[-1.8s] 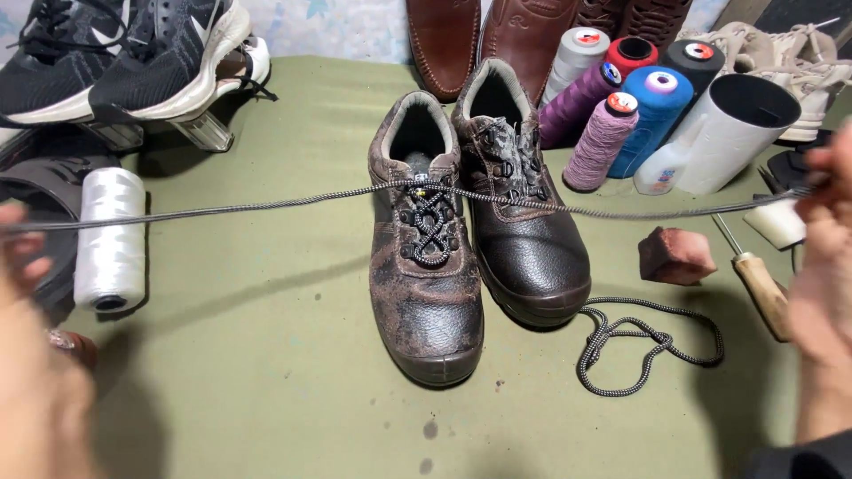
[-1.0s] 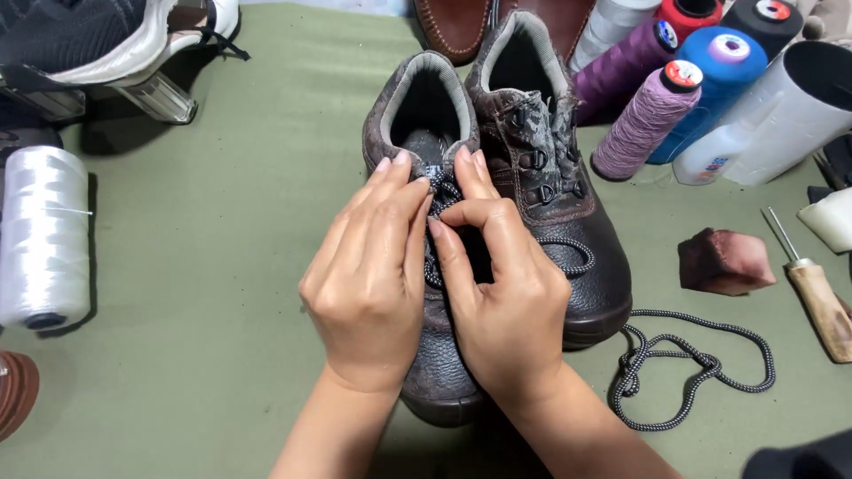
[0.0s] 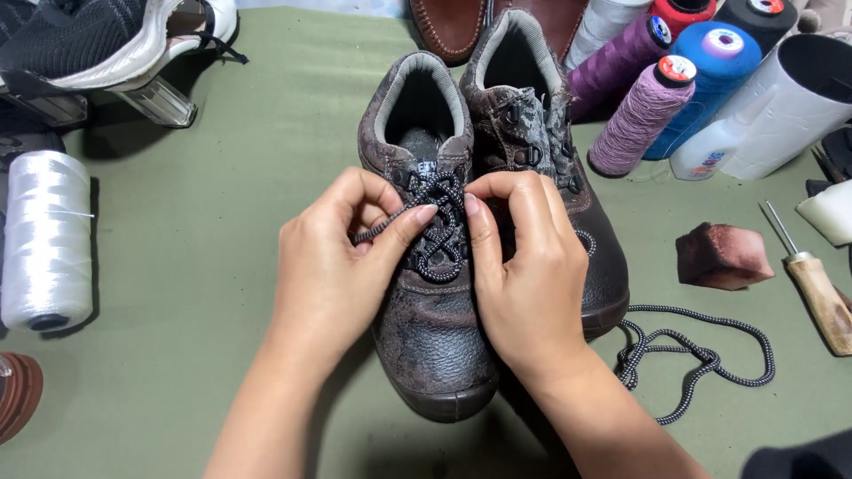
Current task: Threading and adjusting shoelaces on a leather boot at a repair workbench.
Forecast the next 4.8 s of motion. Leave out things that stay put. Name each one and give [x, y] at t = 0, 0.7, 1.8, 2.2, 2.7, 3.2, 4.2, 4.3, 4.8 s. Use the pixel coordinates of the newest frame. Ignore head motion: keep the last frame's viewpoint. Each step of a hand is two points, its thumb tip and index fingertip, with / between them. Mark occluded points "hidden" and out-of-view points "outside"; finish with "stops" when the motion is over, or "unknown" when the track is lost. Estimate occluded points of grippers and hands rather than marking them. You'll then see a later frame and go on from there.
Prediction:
scuffed brown leather boot: [429, 246] [429, 246] [411, 224] [334, 197] [329, 183] stops
dark leather boot: [539, 166] [539, 166] [539, 166] [539, 166] [539, 166] [521, 216] [504, 206] [506, 210] [507, 221]
black and white speckled shoelace: [437, 216] [436, 212] [317, 175] stops
black and white speckled shoelace: [692, 357] [692, 357] [692, 357] [692, 357] [692, 357] [692, 357] [692, 357] [692, 357] [664, 356]
left hand: [427, 209]/[395, 221] [379, 177]/[374, 196] [415, 302]/[341, 260] [341, 273]/[270, 226] [620, 335]/[504, 232] [536, 347]/[473, 275] [523, 293]/[499, 217] [527, 306]/[501, 225] [647, 418]/[630, 328]
right hand: [476, 200]/[472, 199] [486, 191]/[479, 191] [438, 360]/[464, 285] [359, 364]/[390, 259] [604, 370]/[648, 278] [563, 393]/[579, 325] [508, 309]/[555, 233] [497, 345]/[557, 237] [661, 398]/[643, 390]

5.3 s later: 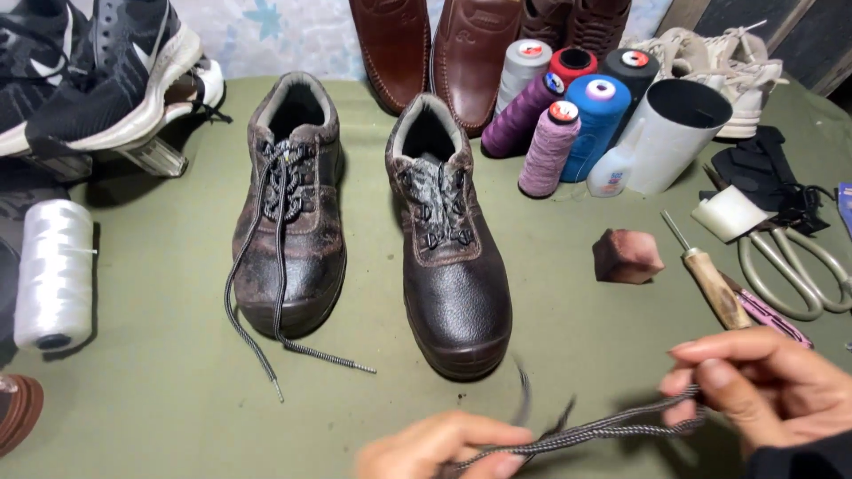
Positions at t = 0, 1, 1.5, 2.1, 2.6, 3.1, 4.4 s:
black and white speckled shoelace: [599, 426] [508, 441] [456, 411] [449, 438] [434, 425] [420, 409] [437, 427]
left hand: [518, 460]/[525, 439] [131, 469]/[168, 439] outside [184, 377]/[149, 344] [418, 278]/[425, 273] [427, 277]/[434, 270] [433, 240]/[433, 237]

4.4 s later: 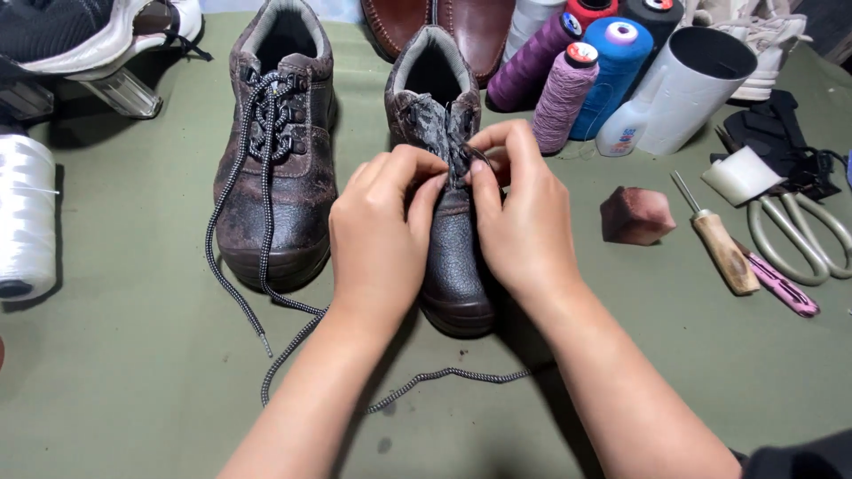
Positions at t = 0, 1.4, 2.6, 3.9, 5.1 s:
right hand: [481, 170]/[475, 149] [461, 192]/[475, 180] [450, 189]/[457, 185] [448, 189]/[444, 178] [450, 181]/[453, 182]

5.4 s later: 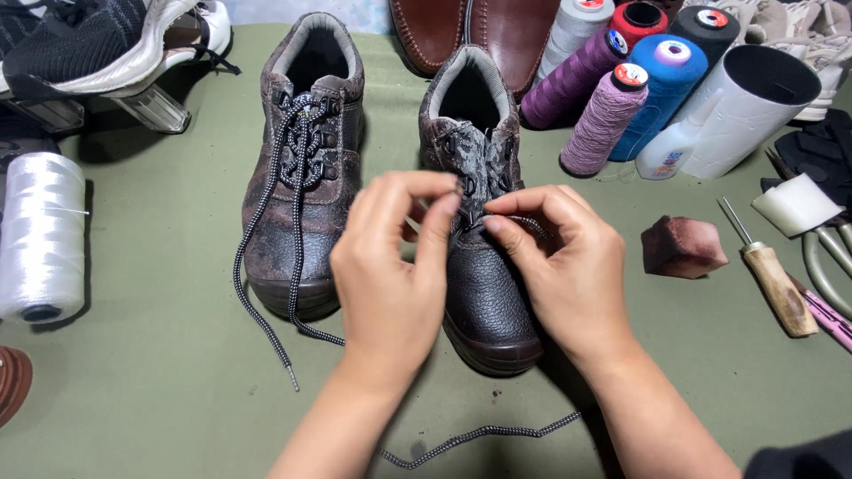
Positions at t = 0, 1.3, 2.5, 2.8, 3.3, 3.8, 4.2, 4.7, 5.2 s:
dark leather boot: [479, 210] [484, 205] [491, 210] [492, 209] [492, 210] [494, 203] [493, 209] [491, 223] [491, 223]
black and white speckled shoelace: [479, 431] [508, 411] [528, 422] [531, 423] [531, 424] [536, 427] [539, 428] [535, 432] [528, 429]
left hand: [448, 195]/[451, 197] [504, 217]/[500, 211] [511, 227]/[495, 209] [510, 220]/[507, 206] [510, 228]/[513, 209] [512, 226]/[496, 238] [508, 229]/[487, 228] [407, 254]/[413, 249] [427, 270]/[432, 268]
right hand: [490, 219]/[493, 212] [513, 206]/[515, 201] [525, 221]/[525, 205] [522, 221]/[527, 216] [526, 217]/[529, 216] [517, 209]/[523, 205] [527, 224]/[507, 209] [504, 224]/[510, 210] [509, 218]/[512, 211]

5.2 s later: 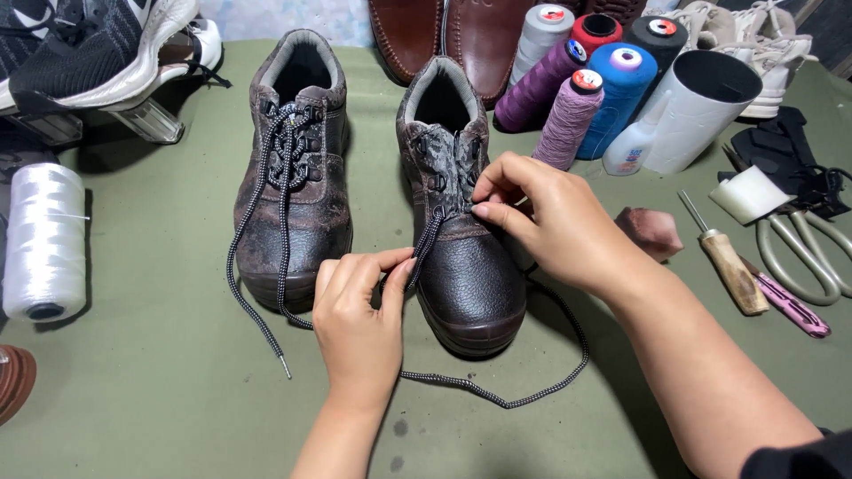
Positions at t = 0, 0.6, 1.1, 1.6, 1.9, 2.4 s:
black and white speckled shoelace: [499, 402] [481, 390] [476, 316] [484, 319] [497, 317] [479, 303]
left hand: [405, 260]/[410, 258] [413, 276]/[420, 266] [478, 376]/[475, 371] [503, 390]/[510, 395] [542, 438]/[530, 418] [412, 302]/[410, 286]
right hand: [479, 211]/[482, 205] [538, 234]/[526, 242] [495, 382]/[493, 377] [512, 386]/[528, 372] [594, 434]/[508, 400] [542, 416]/[496, 396]

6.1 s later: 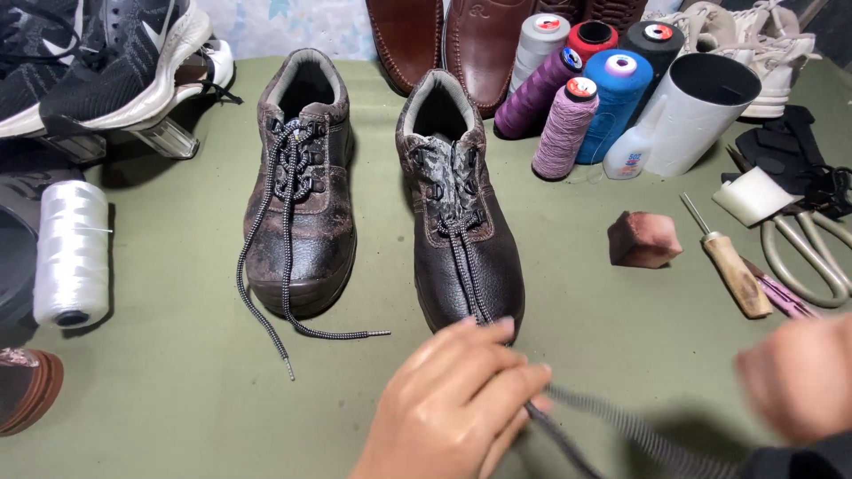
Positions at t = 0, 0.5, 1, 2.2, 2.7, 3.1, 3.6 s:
black and white speckled shoelace: [477, 303] [469, 338] [475, 313] [458, 211] [450, 209] [442, 207] [428, 204]
left hand: [533, 407]/[541, 374] [457, 223]/[474, 206] [475, 243]/[476, 226] [14, 168]/[28, 140] unknown
right hand: [735, 331]/[775, 367] [451, 283]/[450, 250] [499, 240]/[490, 243] unknown

